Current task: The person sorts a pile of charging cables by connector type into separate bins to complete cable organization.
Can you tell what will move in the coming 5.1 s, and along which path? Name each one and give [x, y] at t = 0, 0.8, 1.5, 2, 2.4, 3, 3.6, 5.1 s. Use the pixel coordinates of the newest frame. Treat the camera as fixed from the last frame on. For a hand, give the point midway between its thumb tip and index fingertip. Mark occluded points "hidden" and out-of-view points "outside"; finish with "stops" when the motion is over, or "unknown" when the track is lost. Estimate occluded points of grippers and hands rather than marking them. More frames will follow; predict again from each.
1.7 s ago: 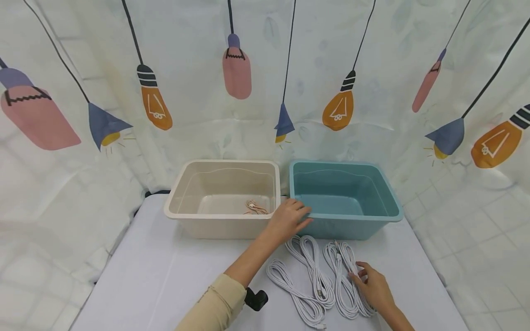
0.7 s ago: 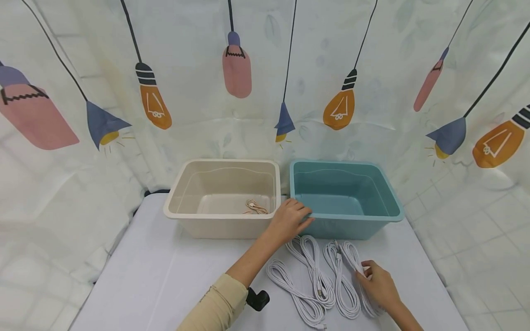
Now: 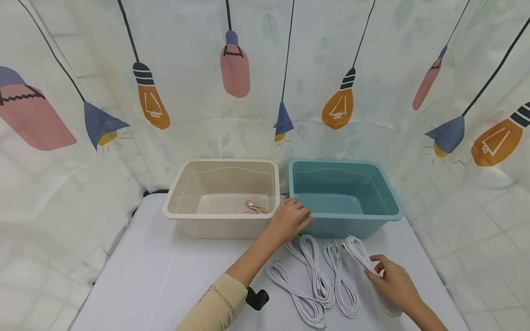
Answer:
coiled white charging cable: [372, 272] [386, 265] [394, 236] [391, 210] [384, 195] [378, 183] [371, 174] [328, 207]
right hand: [362, 269] [377, 260] [385, 233] [382, 207] [375, 190] [368, 177] [361, 168] [363, 163]

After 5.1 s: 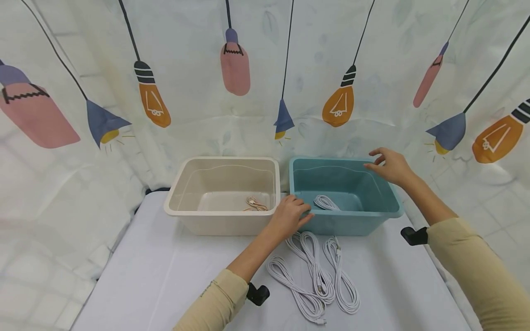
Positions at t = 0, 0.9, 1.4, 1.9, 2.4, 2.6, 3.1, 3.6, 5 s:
coiled white charging cable: [341, 275] [341, 275] [341, 275] [341, 275] [341, 275] [341, 275] [341, 275] [341, 275] [358, 266]
right hand: [364, 160] [366, 175] [361, 192] [351, 216] [342, 239] [339, 246] [333, 258] [333, 264] [344, 255]

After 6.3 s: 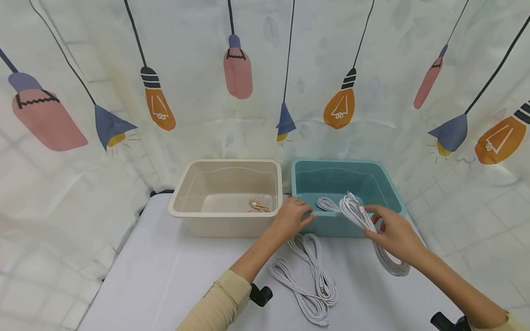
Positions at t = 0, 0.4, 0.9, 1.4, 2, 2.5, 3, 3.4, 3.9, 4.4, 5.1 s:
coiled white charging cable: [373, 233] [374, 216] [375, 200] [373, 189] [371, 181] [370, 178] [337, 204] stops
right hand: [358, 223] [362, 205] [361, 190] [359, 179] [358, 171] [360, 168] [359, 170] [356, 177] [352, 193] [346, 214] [327, 239]

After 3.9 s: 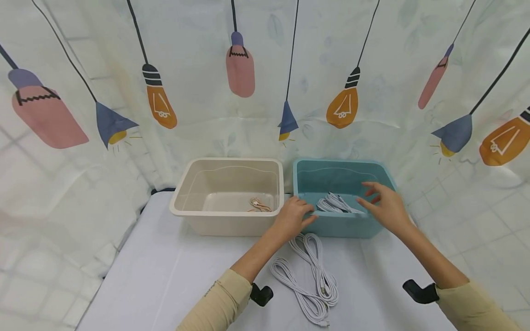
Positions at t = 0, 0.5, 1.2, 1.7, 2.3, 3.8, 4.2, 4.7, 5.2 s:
coiled white charging cable: [320, 270] [320, 270] [320, 270] [320, 270] [320, 269] [346, 268] [355, 266] [365, 252] [372, 223]
right hand: [355, 193] [348, 214] [328, 239] [315, 256] [312, 261] [335, 262] [343, 260] [353, 245] [359, 217]

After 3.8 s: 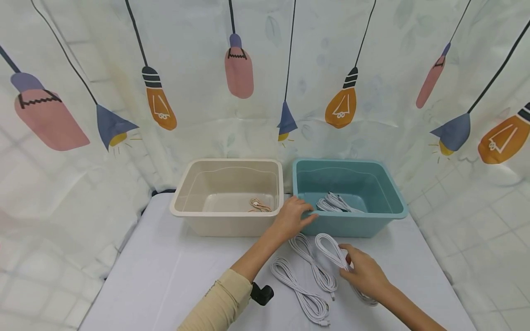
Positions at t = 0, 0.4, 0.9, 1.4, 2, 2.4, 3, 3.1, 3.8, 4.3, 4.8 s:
coiled white charging cable: [345, 267] [355, 265] [364, 250] [371, 222] [370, 200] [370, 189] [370, 177] [370, 177] [348, 202] stops
right hand: [334, 262] [342, 260] [352, 244] [358, 216] [359, 191] [359, 181] [362, 171] [364, 171] [367, 168] [364, 175] [355, 191]

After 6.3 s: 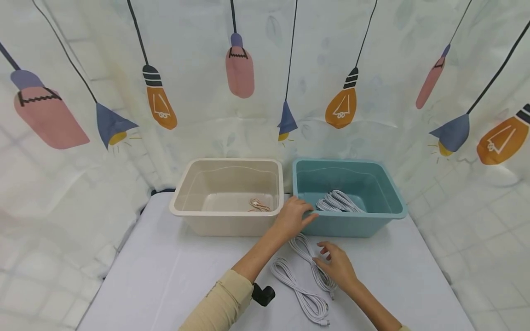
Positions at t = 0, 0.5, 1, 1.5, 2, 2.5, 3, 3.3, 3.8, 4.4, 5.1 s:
coiled white charging cable: [313, 263] [314, 263] [315, 260] [320, 261] [331, 259] [342, 259] [355, 246] [361, 232] [362, 205] [354, 184] [347, 168]
right hand: [309, 257] [306, 265] [313, 266] [317, 267] [327, 265] [338, 265] [354, 252] [361, 237] [361, 211] [353, 187] [345, 170]

